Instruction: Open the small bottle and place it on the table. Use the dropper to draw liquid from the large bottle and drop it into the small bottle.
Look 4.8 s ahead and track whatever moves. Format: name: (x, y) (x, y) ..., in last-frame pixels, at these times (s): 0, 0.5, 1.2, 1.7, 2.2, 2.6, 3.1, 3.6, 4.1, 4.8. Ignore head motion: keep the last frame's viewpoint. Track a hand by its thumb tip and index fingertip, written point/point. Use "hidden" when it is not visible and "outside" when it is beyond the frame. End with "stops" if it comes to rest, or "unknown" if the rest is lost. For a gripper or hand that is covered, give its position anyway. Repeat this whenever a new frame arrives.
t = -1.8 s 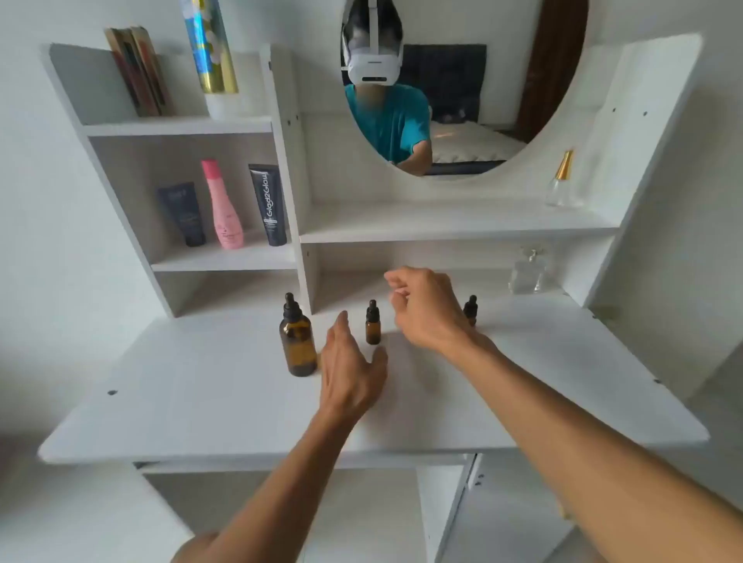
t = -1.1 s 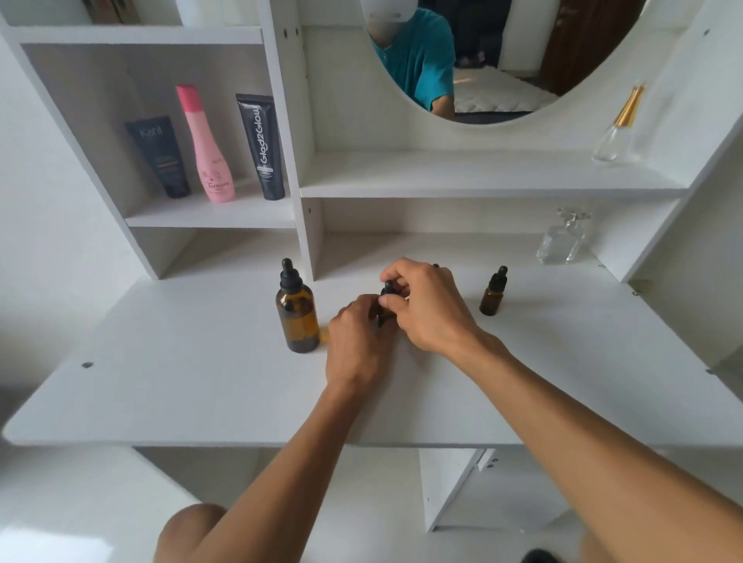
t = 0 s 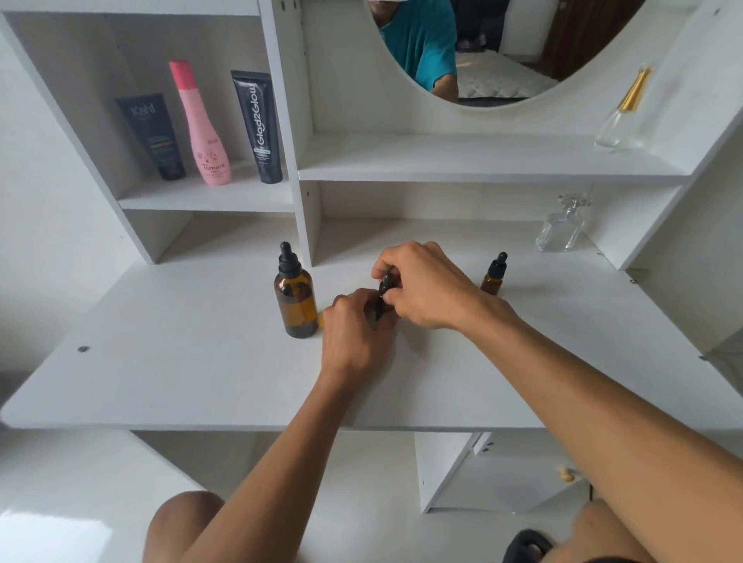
small black dropper cap: (387, 284) (385, 282) (390, 264) (445, 311) (435, 313) (433, 314) (430, 314) stops
small amber glass bottle: (377, 306) (377, 309) (386, 302) (391, 303) (394, 304) (390, 305) (364, 310) (320, 319) stops
left hand: (391, 311)/(384, 319) (389, 309)/(381, 322) (392, 308)/(387, 314) (390, 309)/(381, 302) (390, 310)/(380, 298) (394, 313)/(379, 298) (321, 316)/(291, 321) (320, 294)/(297, 280) (315, 299)/(304, 283) (325, 297)/(306, 294)
right hand: (389, 292)/(376, 272) (376, 291)/(389, 279) (393, 270)/(375, 261) (431, 313)/(432, 302) (419, 312)/(428, 299) (410, 319)/(431, 296) (361, 288)/(375, 276) (265, 272)/(288, 261) (273, 270)/(286, 262) (271, 272)/(283, 256)

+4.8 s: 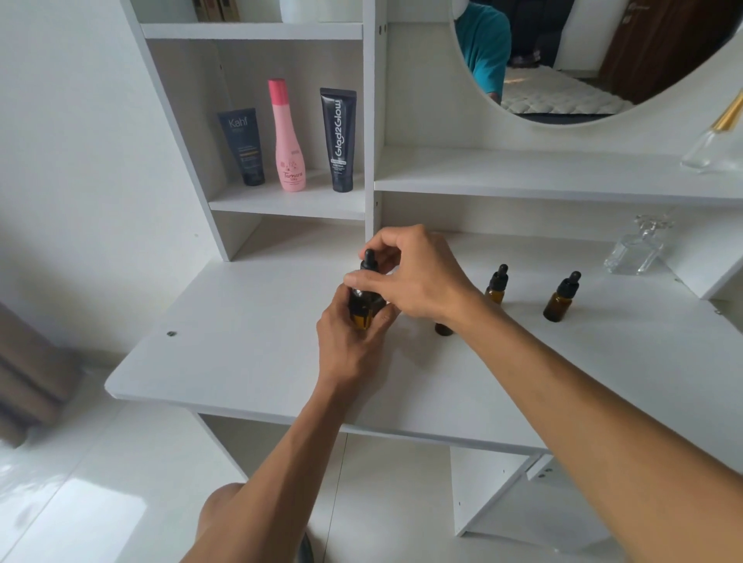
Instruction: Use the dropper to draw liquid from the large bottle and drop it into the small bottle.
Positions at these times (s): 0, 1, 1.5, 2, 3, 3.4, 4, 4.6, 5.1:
large glass dropper with black cap: (369, 265) (371, 265) (374, 255) (375, 234) (372, 254) (391, 207) (486, 188) (492, 233) (484, 241)
right hand: (351, 275)/(362, 261) (352, 282)/(365, 264) (371, 271)/(359, 249) (368, 209)/(367, 215) (360, 230)/(367, 245) (382, 175)/(387, 186) (489, 155)/(484, 169) (496, 202)/(492, 215) (483, 214)/(484, 226)

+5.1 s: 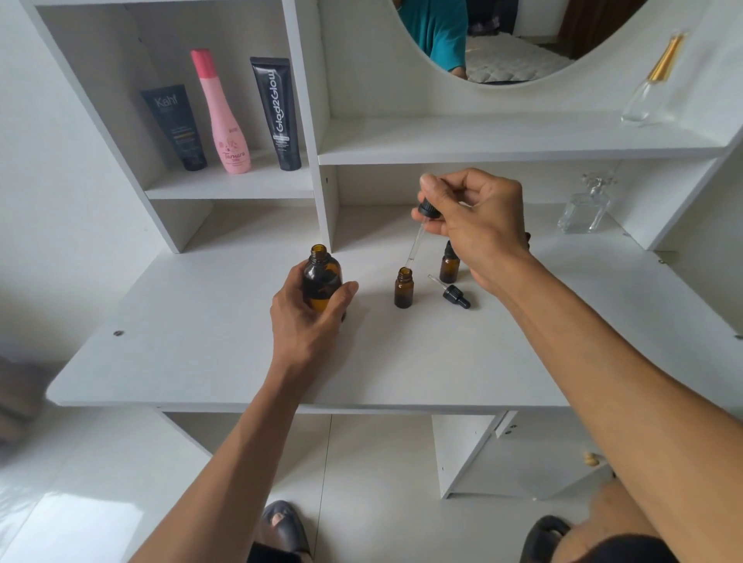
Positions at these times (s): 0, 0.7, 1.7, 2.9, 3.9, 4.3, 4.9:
large glass dropper with black cap: (430, 208) (418, 216) (363, 155) (317, 189) (315, 220) (329, 175) (427, 175)
right hand: (425, 179)/(428, 192) (408, 185)/(414, 201) (360, 118)/(361, 134) (297, 154)/(310, 172) (296, 191)/(309, 204) (316, 139)/(326, 153) (424, 137)/(425, 151)

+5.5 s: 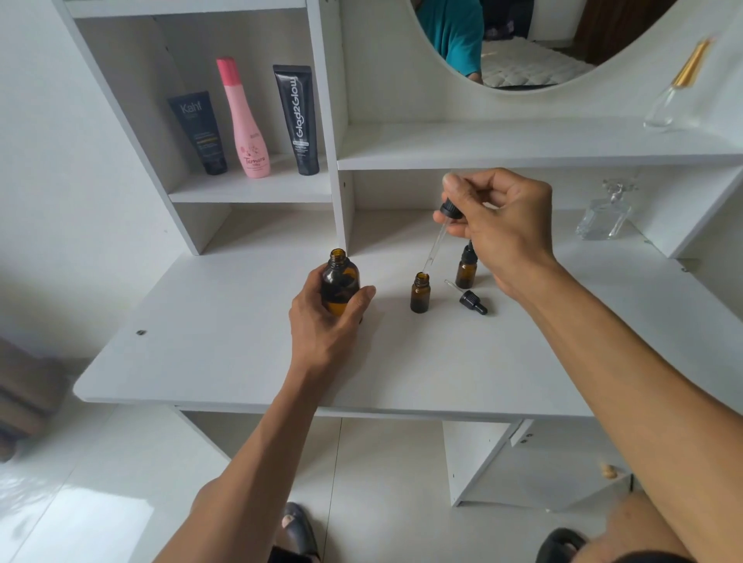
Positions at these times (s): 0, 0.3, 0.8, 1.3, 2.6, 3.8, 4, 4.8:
large glass dropper with black cap: (452, 209) (444, 213) (439, 217) (436, 218) (365, 155) (334, 201) (333, 220) (331, 225)
right hand: (448, 176)/(451, 188) (438, 181)/(443, 192) (431, 185)/(436, 201) (425, 184)/(434, 201) (359, 114)/(358, 128) (318, 166)/(322, 184) (316, 187)/(324, 207) (315, 198)/(322, 209)

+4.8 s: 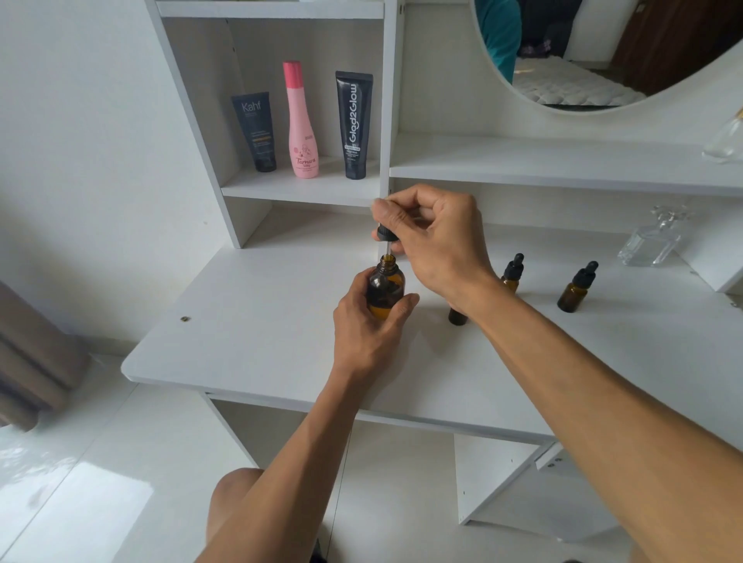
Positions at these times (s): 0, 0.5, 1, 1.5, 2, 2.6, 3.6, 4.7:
large glass dropper with black cap: (388, 231) (412, 188) (466, 169) (520, 208) (504, 224) (490, 233) (483, 237) (456, 176)
right hand: (376, 203)/(380, 214) (405, 151)/(410, 164) (471, 127)/(468, 145) (526, 170)/(522, 186) (507, 190)/(507, 202) (488, 201)/(487, 214) (475, 202)/(479, 221) (461, 135)/(460, 155)

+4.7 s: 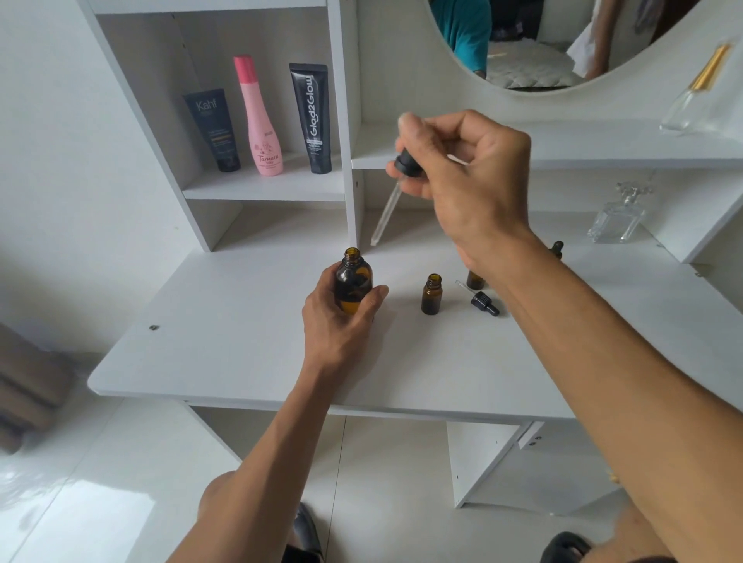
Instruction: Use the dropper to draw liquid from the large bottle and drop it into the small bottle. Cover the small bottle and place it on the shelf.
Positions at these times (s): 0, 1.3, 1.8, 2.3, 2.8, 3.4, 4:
small black dropper cap: (483, 303) (483, 303) (483, 303) (483, 303) (486, 302) (484, 268) (443, 267)
large glass dropper with black cap: (409, 164) (350, 250) stops
left hand: (380, 285)/(360, 274) (380, 287)/(364, 278) (381, 287)/(362, 278) (410, 299)/(371, 270) (446, 298)/(414, 268) (442, 302)/(427, 285) (444, 303)/(434, 289)
right hand: (407, 122)/(410, 142) (329, 233)/(347, 240) (323, 240)/(352, 235) (469, 238)/(476, 249) (460, 304)/(482, 285) (466, 274)/(465, 259) (434, 273)/(433, 256)

